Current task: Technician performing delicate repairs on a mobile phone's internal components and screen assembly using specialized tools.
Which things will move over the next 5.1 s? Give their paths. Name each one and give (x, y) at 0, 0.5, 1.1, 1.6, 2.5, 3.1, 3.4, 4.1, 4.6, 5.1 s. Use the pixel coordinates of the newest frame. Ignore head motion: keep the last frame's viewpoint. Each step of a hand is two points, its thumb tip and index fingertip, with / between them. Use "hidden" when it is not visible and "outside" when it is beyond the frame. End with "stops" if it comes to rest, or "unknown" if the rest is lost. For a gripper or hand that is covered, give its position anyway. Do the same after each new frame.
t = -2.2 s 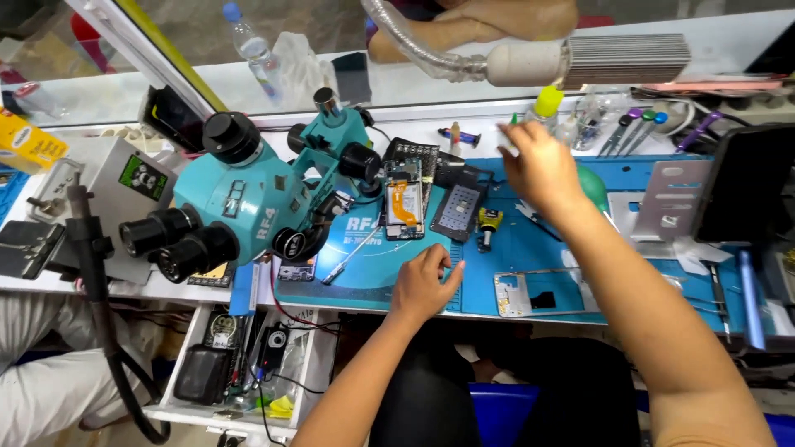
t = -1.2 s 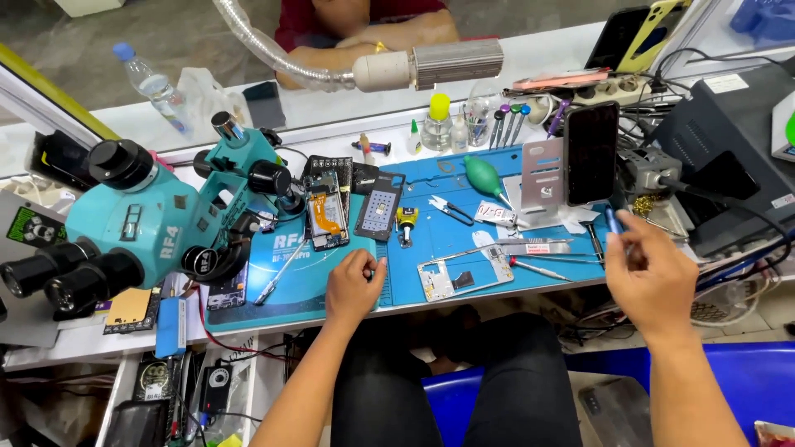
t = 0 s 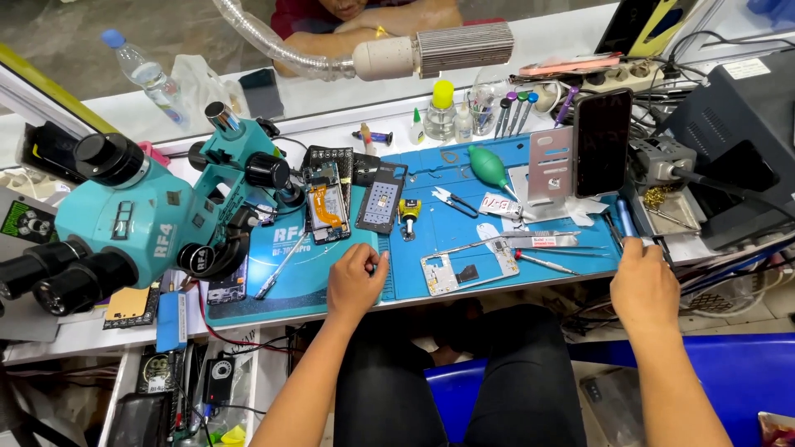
black precision screwdriver: (614, 232) (630, 242) (546, 243) (524, 238) (460, 249) (441, 258) (436, 258) (436, 255) (461, 248) (420, 146)
left hand: (383, 256)/(372, 269) (385, 253)/(372, 265) (412, 247)/(414, 248) (411, 250)/(412, 249) (409, 247)/(411, 245) (409, 239)/(413, 246) (412, 241)/(415, 244) (410, 239)/(413, 240) (409, 240)/(410, 245) (414, 248)/(413, 253)
right hand: (632, 273)/(631, 247) (603, 263)/(601, 255) (515, 247)/(511, 240) (502, 229)/(490, 227) (469, 233)/(454, 236) (426, 242)/(440, 252) (422, 240)/(435, 251) (421, 235)/(437, 247) (444, 231)/(442, 222) (406, 140)/(400, 143)

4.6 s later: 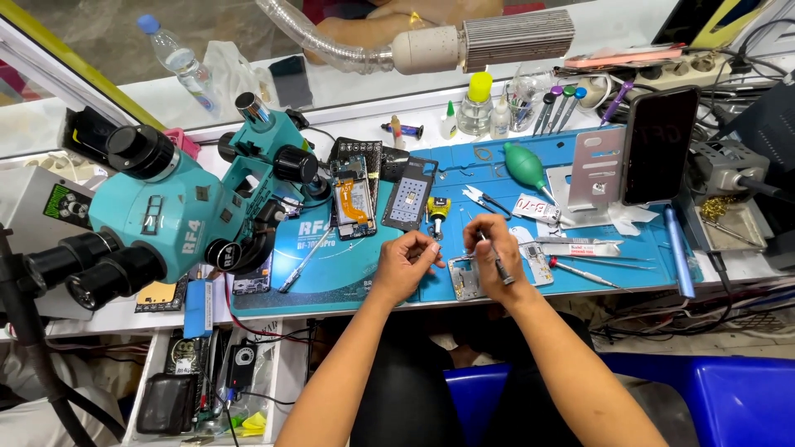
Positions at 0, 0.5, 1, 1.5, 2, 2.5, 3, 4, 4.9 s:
black precision screwdriver: (497, 262) (455, 146) (449, 148) (426, 152) (423, 156) (423, 156) (432, 154) (490, 246) (487, 247)
right hand: (479, 241)/(475, 229) (440, 140)/(433, 141) (440, 140)/(440, 145) (412, 151)/(417, 157) (411, 154)/(415, 163) (409, 156)/(415, 163) (422, 151)/(425, 157) (481, 239)/(482, 242) (478, 240)/(479, 244)

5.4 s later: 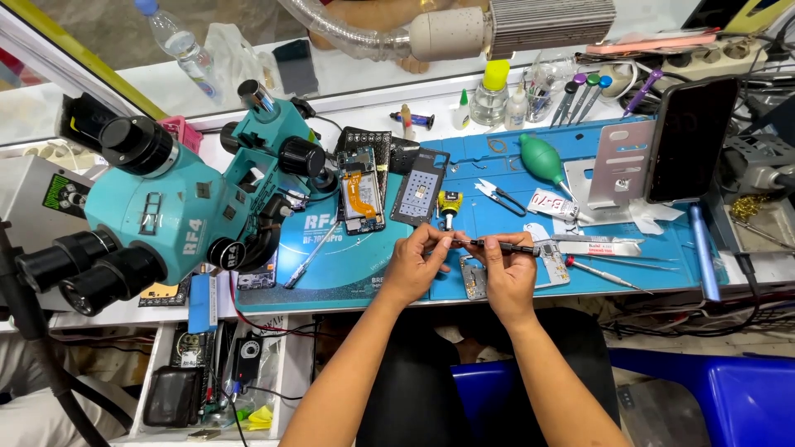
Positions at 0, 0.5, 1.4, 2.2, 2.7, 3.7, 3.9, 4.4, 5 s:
black precision screwdriver: (503, 246) (503, 247) (576, 257) (675, 253) stops
metal tweezers: (637, 262) (637, 262) (637, 262) (637, 262) (640, 286) (516, 239) stops
right hand: (491, 237)/(493, 240) (492, 238)/(494, 242) (558, 260)/(571, 261) (640, 268)/(641, 257) (652, 260)/(640, 246) (532, 244)/(519, 237) stops

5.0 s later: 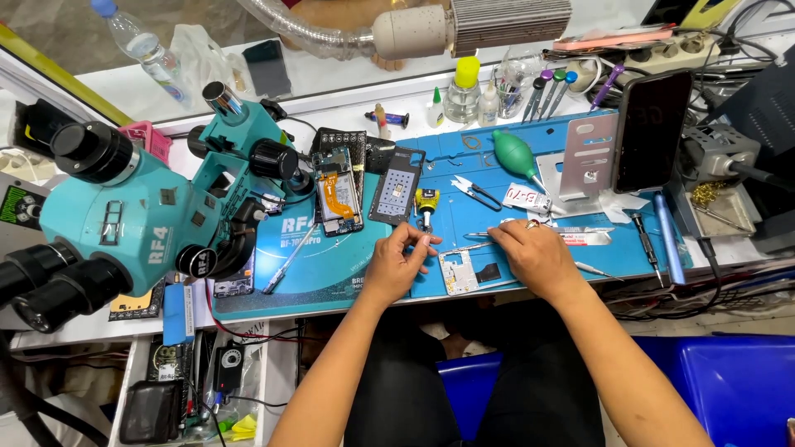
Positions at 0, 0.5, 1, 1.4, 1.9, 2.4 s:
metal tweezers: (488, 235) (490, 233) (479, 229) (371, 254) (317, 264) hidden
teal stereo microscope: (118, 221) (118, 221) (118, 221) (124, 220) (154, 228) (292, 185)
left hand: (428, 238)/(427, 246) (428, 238)/(427, 246) (363, 280)/(368, 281) (11, 323)/(30, 307) (57, 319)/(74, 318) (205, 322)/(217, 315)
right hand: (506, 237)/(494, 234) (508, 238)/(495, 233) (503, 234)/(488, 228) (416, 254)/(397, 243) (377, 265)/(352, 253) (406, 272)/(407, 278)

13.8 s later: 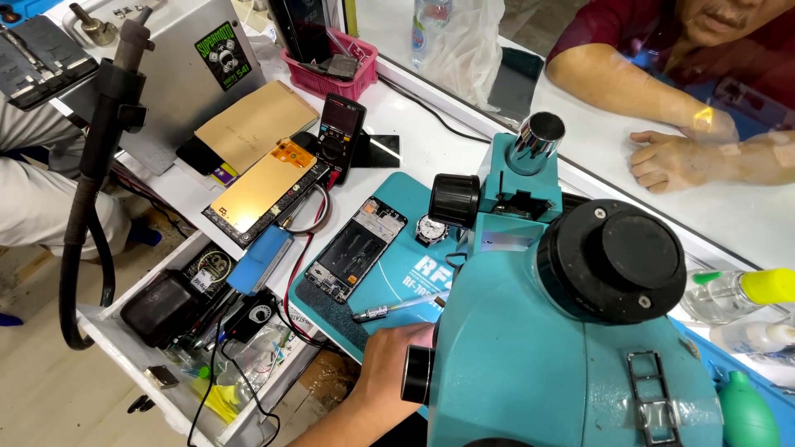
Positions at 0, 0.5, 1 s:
left hand: (429, 367)/(416, 363) (424, 369)/(410, 366) (410, 361)/(398, 374)

